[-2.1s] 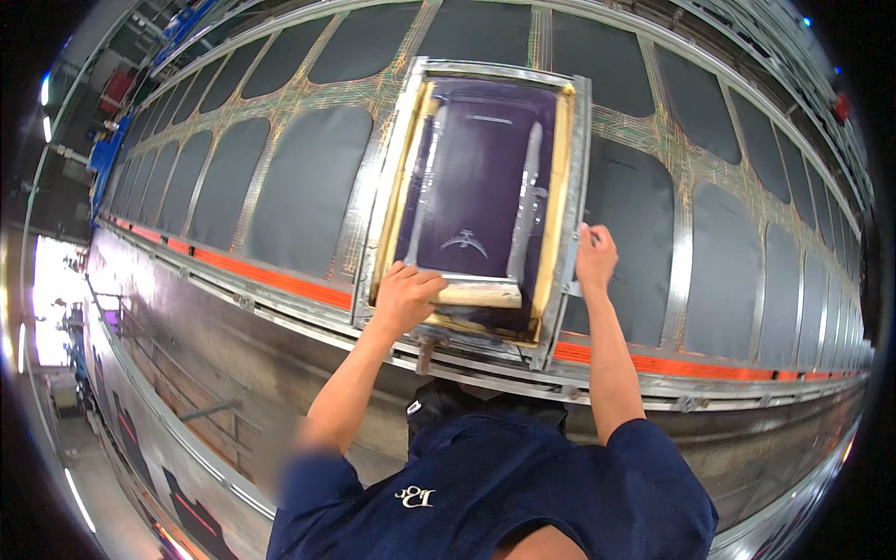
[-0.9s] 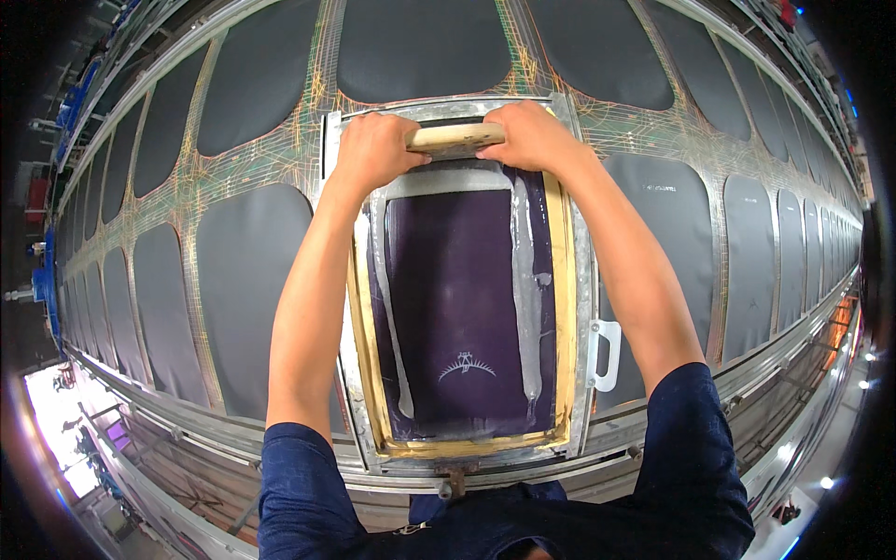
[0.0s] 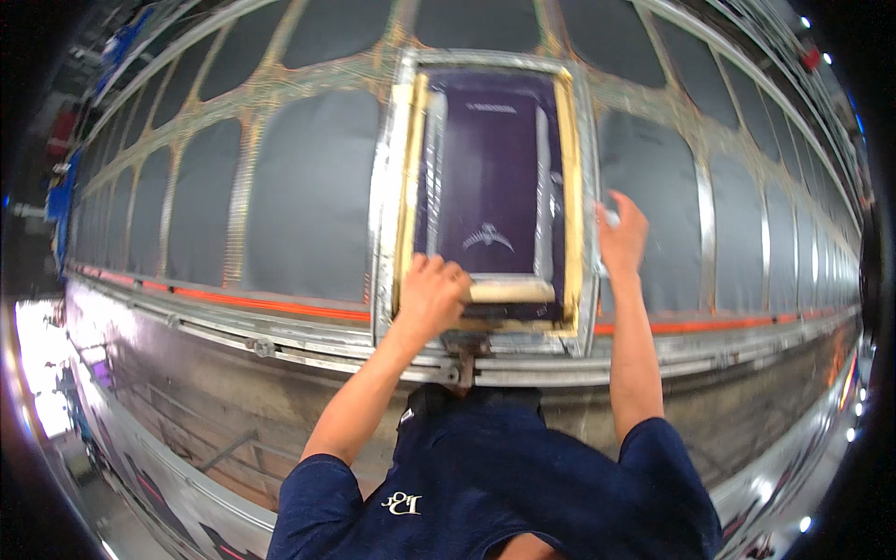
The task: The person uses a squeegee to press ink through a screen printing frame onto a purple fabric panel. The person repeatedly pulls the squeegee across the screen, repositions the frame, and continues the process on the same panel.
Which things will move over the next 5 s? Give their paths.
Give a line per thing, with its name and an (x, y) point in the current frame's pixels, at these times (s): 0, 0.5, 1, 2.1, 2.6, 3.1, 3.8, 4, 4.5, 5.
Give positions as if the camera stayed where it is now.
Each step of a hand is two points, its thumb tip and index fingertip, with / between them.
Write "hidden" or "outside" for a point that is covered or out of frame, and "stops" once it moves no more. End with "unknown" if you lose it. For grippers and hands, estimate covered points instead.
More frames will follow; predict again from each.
wooden-handled squeegee: (490, 290) (450, 293) (296, 310) (332, 90) (310, 242) (304, 280) (193, 277) (191, 298) (204, 170) (220, 117)
metal screen printing frame with purple mesh: (490, 196) (462, 186) (334, 186) (334, 192) (334, 192) (357, 193) (235, 193) (234, 192) (230, 201) (230, 201)
left hand: (454, 295)/(461, 287) (410, 301)/(418, 287) (271, 314)/(275, 303) (314, 104)/(313, 94) (285, 238)/(289, 234) (281, 285)/(282, 277) (183, 286)/(181, 275) (182, 302)/(181, 290) (192, 177)/(194, 169) (209, 129)/(209, 121)
right hand: (585, 215)/(597, 208) (586, 193)/(589, 205) (422, 184)/(431, 194) (348, 99)/(359, 88) (336, 246)/(335, 231) (443, 193)/(454, 202) (266, 191)/(277, 195) (262, 192)/(273, 197) (240, 168)/(255, 162) (231, 123)/(239, 112)

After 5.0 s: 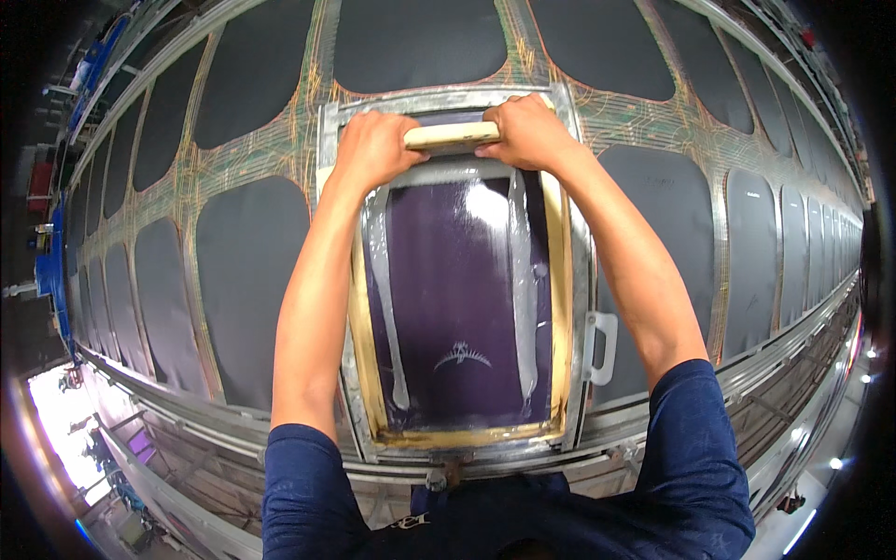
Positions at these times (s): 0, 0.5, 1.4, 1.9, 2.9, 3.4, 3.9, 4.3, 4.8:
wooden-handled squeegee: (448, 136) (472, 375) (396, 400) (293, 425) (252, 174) (285, 380) (289, 396) (234, 385) (205, 400)
metal screen printing frame with purple mesh: (456, 272) (456, 272) (390, 257) (286, 280) (286, 284) (286, 284) (306, 278) (236, 277) (196, 296)
left hand: (422, 155)/(414, 139) (432, 374)/(436, 371) (361, 408)/(363, 395) (273, 428)/(272, 417) (234, 194)/(232, 184) (259, 376)/(260, 371) (269, 400)/(267, 390) (220, 393)/(215, 381) (191, 403)/(189, 394)
right hand: (484, 151)/(495, 134) (506, 371)/(506, 357) (538, 289)/(543, 291) (382, 302)/(394, 300) (278, 184)/(288, 166) (317, 383)/(306, 367) (393, 299)/(410, 297) (297, 307)/(311, 307) (229, 309)/(241, 309)

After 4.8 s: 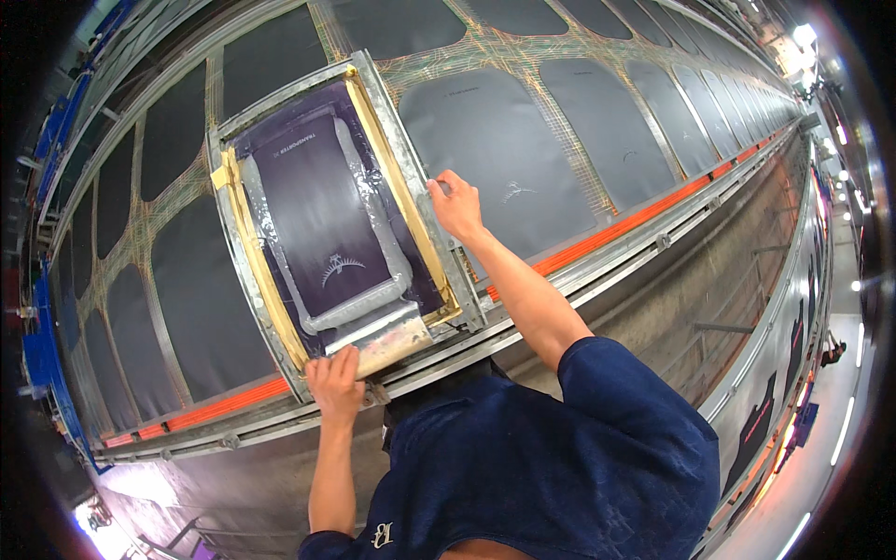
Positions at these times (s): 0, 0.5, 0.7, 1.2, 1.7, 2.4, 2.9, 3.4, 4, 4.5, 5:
wooden-handled squeegee: (378, 347) (306, 195) (295, 151) (302, 150) (363, 307) (348, 323) (227, 381) (218, 348) (172, 205) (197, 283) (236, 369)
metal screen printing frame with purple mesh: (333, 224) (331, 224) (331, 224) (331, 224) (331, 224) (341, 218) (216, 278) (236, 280) stops
left hand: (348, 372)/(352, 347) (282, 222)/(286, 199) (275, 165)/(275, 156) (287, 164)/(283, 161) (341, 328)/(341, 308) (324, 347)/(322, 326) (216, 402)/(209, 385) (205, 363)/(201, 347) (166, 222)/(162, 216) (187, 293)/(185, 288) (226, 385)/(221, 373)
right hand: (431, 180)/(437, 183) (424, 173)/(435, 171) (341, 122)/(348, 103) (327, 148)/(330, 134) (394, 304)/(390, 275) (429, 167)/(443, 175) (265, 259)/(279, 258) (277, 263)/(291, 261) (188, 210)/(194, 189) (215, 281)/(217, 267) (253, 281)/(266, 263)

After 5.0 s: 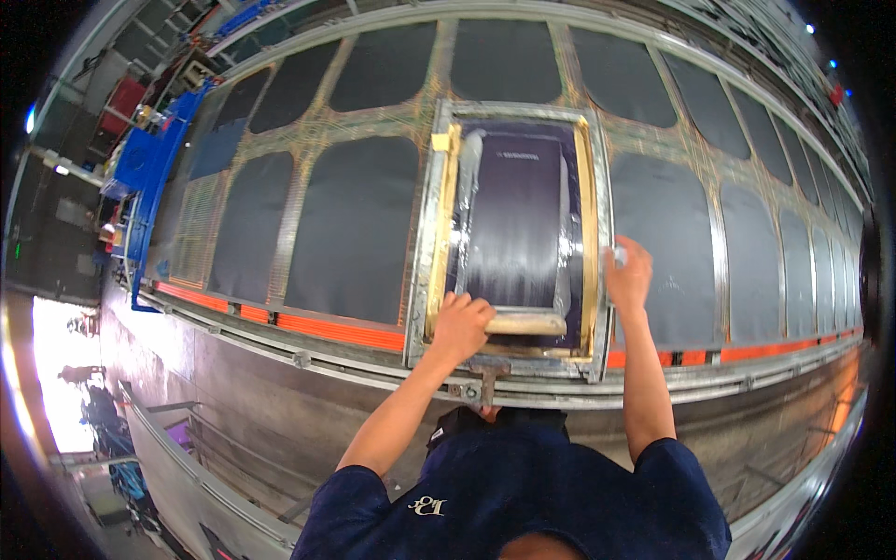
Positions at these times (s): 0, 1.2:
wooden-handled squeegee: (512, 322) (343, 326)
metal screen printing frame with purple mesh: (515, 232) (382, 221)
left hand: (480, 331)/(489, 317) (320, 335)/(326, 318)
right hand: (598, 256)/(610, 248) (455, 225)/(464, 231)

